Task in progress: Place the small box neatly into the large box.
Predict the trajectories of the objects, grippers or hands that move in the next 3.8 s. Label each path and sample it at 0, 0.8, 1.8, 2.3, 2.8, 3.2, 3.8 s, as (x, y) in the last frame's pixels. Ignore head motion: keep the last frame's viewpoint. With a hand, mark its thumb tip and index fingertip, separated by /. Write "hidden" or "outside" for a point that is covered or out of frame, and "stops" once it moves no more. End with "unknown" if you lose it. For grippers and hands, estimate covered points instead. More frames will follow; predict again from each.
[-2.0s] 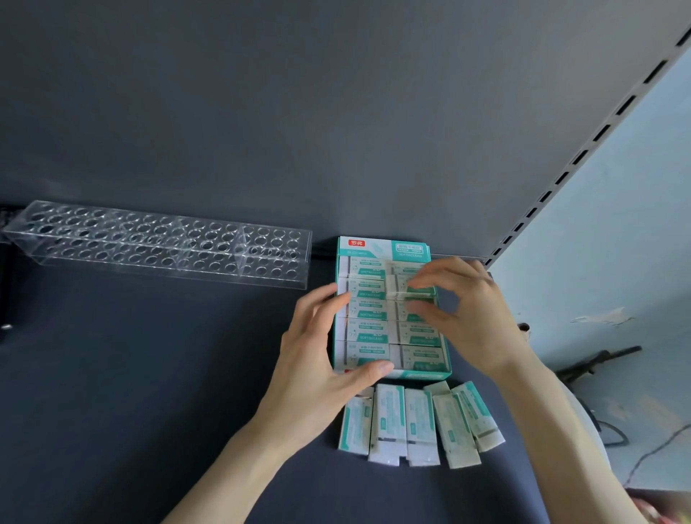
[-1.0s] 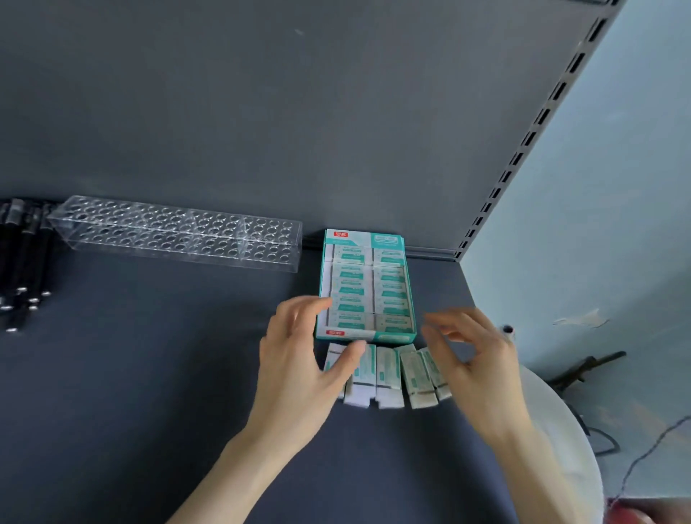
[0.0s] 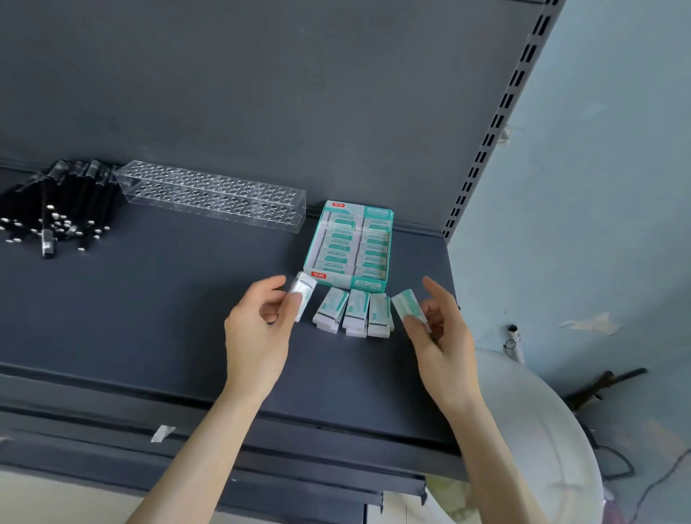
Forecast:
small white and teal box: (409, 309) (338, 233) stops
small white and teal box: (300, 294) (291, 226) (301, 229) (321, 222) (376, 238) stops
left hand: (296, 293)/(289, 276) (317, 230)/(317, 231) (300, 225)/(303, 212) (309, 219)/(313, 215) (338, 262)/(324, 217) (336, 261)/(321, 215) (331, 292)/(318, 276)
right hand: (409, 314)/(418, 279) (334, 242)/(341, 217) (349, 231)/(343, 230) (336, 219)/(331, 220) (384, 246)/(380, 237) (379, 237)/(372, 233) (374, 291)/(375, 287)

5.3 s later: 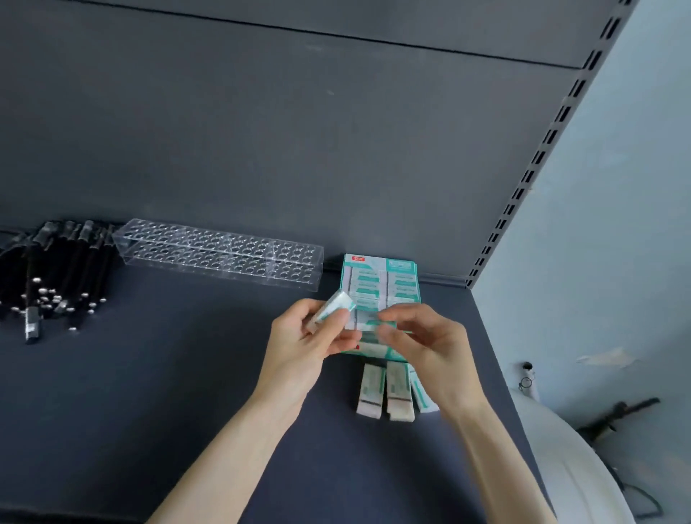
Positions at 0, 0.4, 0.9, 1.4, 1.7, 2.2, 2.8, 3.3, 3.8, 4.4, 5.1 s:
small white and teal box: (376, 321) (365, 303) stops
small white and teal box: (331, 311) (316, 303) (331, 306) (402, 307) stops
small white and teal box: (423, 393) (423, 393) (423, 393) (423, 393) (423, 393) (423, 393) (423, 382) (429, 380) (409, 343) (363, 316) (368, 314)
small white and teal box: (371, 390) (371, 390) (371, 390) (371, 390) (371, 390) (371, 390) (370, 384) (348, 386) (329, 340) (310, 314) (335, 313)
left hand: (345, 310)/(345, 311) (315, 301)/(323, 300) (325, 304)/(319, 289) (350, 321)/(338, 286) (366, 332)/(353, 289) (365, 331)/(345, 287) (391, 389)/(370, 364) (348, 387)/(354, 368) (335, 337)/(337, 335) (310, 310)/(318, 295) (322, 308)/(328, 295)
right hand: (380, 329)/(379, 320) (368, 305)/(368, 291) (367, 297)/(366, 290) (402, 312)/(401, 299) (415, 316)/(407, 303) (407, 311)/(404, 300) (413, 382)/(418, 370) (420, 383)/(426, 373) (399, 347)/(396, 332) (373, 321)/(366, 311) (372, 316)/(366, 303)

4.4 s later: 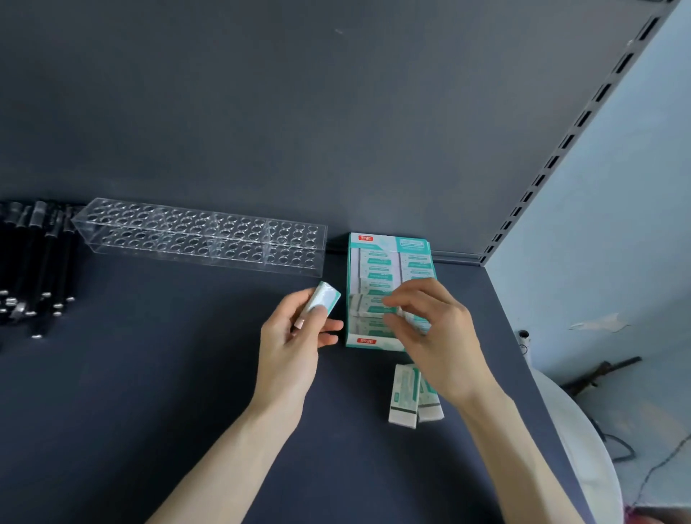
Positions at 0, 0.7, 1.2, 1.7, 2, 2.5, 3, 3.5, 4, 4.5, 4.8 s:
small white and teal box: (317, 306) (346, 303) (421, 309) stops
small white and teal box: (430, 402) (430, 402) (430, 402) (430, 402) (430, 402) (424, 387) (418, 413) (402, 336) (379, 322) stops
small white and teal box: (405, 395) (405, 395) (405, 395) (405, 395) (405, 395) (400, 392) (356, 385) (345, 350) (321, 309) (350, 298) (376, 323)
left hand: (321, 304)/(329, 288) (335, 303)/(341, 289) (374, 333)/(356, 291) (384, 329)/(357, 285) (384, 331)/(356, 287) (420, 406)/(394, 363) (360, 377)/(356, 381) (383, 344)/(377, 366) (329, 298)/(332, 304) (347, 307)/(352, 287) (383, 338)/(370, 306)
right hand: (391, 314)/(383, 302) (390, 308)/(382, 293) (426, 318)/(427, 305) (427, 317)/(417, 309) (426, 313)/(421, 295) (420, 388)/(425, 358) (416, 410)/(404, 369) (397, 336)/(418, 319) (382, 329)/(396, 312) (386, 334)/(389, 318) (398, 328)/(400, 302)

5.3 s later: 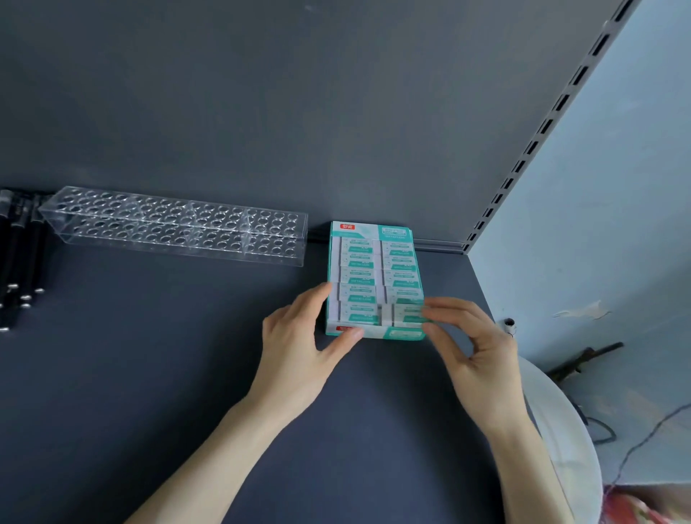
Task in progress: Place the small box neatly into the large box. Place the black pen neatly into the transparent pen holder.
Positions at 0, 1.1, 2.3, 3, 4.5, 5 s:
black pen with clear cap: hidden hidden hidden outside (46, 252) (35, 128)
left hand: (360, 324)/(343, 277) (350, 324)/(341, 283) outside outside outside outside
right hand: (425, 324)/(417, 313) (403, 334)/(402, 306) outside outside/(2, 228) (41, 250)/(26, 248) (39, 116)/(33, 53)

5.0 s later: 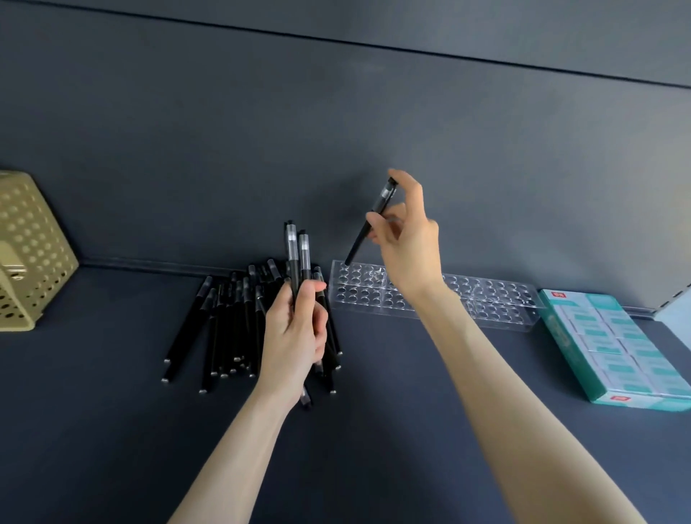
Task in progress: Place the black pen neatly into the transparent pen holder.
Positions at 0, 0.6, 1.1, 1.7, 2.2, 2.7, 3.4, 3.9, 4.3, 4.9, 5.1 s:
black pen with clear cap: (369, 223) (353, 251) stops
black pen with clear cap: (307, 290) (310, 290) (342, 297) (362, 291) (384, 234) (366, 251) stops
black pen with clear cap: (295, 281) (300, 282) (333, 289) (344, 296) (304, 290) (312, 291) (360, 296) (396, 265) (401, 233) (378, 253) (379, 253)
left hand: (309, 279)/(327, 285) (314, 282)/(331, 289) (347, 297)/(365, 297) (358, 306)/(365, 312) (312, 289)/(330, 296) (320, 291)/(336, 302) (365, 312)/(379, 313) (357, 299)/(344, 276) (362, 290)/(345, 259) (360, 289)/(353, 264) (362, 290)/(350, 264)
right hand: (374, 214)/(389, 170) (355, 240)/(358, 211) (362, 256)/(365, 240) (372, 268)/(383, 239) (398, 220)/(409, 189) (376, 239)/(378, 213) (369, 269)/(379, 246) (410, 240)/(427, 212) (413, 217)/(426, 187) (387, 236)/(388, 217) (390, 240)/(388, 219)

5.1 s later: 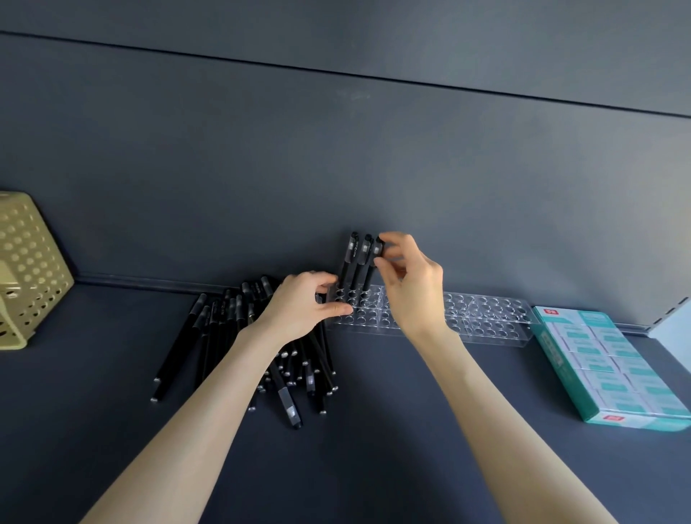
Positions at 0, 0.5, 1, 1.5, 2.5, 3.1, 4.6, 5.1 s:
black pen with clear cap: hidden hidden (308, 333) (310, 331) (360, 330) (415, 247) (385, 273) (385, 273)
black pen with clear cap: hidden hidden hidden (241, 332) (321, 305) (324, 313) (384, 302) (424, 249)
black pen with clear cap: (279, 382) (279, 382) (279, 382) (254, 367) (310, 323) (319, 330) (345, 352) (337, 337)
left hand: (354, 308)/(343, 281) (294, 312)/(282, 296) (267, 329)/(242, 318) (257, 315)/(229, 304) (354, 278)/(337, 296) (330, 273)/(346, 284) (381, 313)/(385, 324) (347, 290)/(364, 293)
right hand: (381, 258)/(379, 237) (343, 297)/(341, 292) (301, 336)/(313, 328) (308, 330)/(313, 338) (359, 322)/(350, 328) (409, 249)/(446, 187) (408, 263)/(405, 244) (441, 230)/(454, 205)

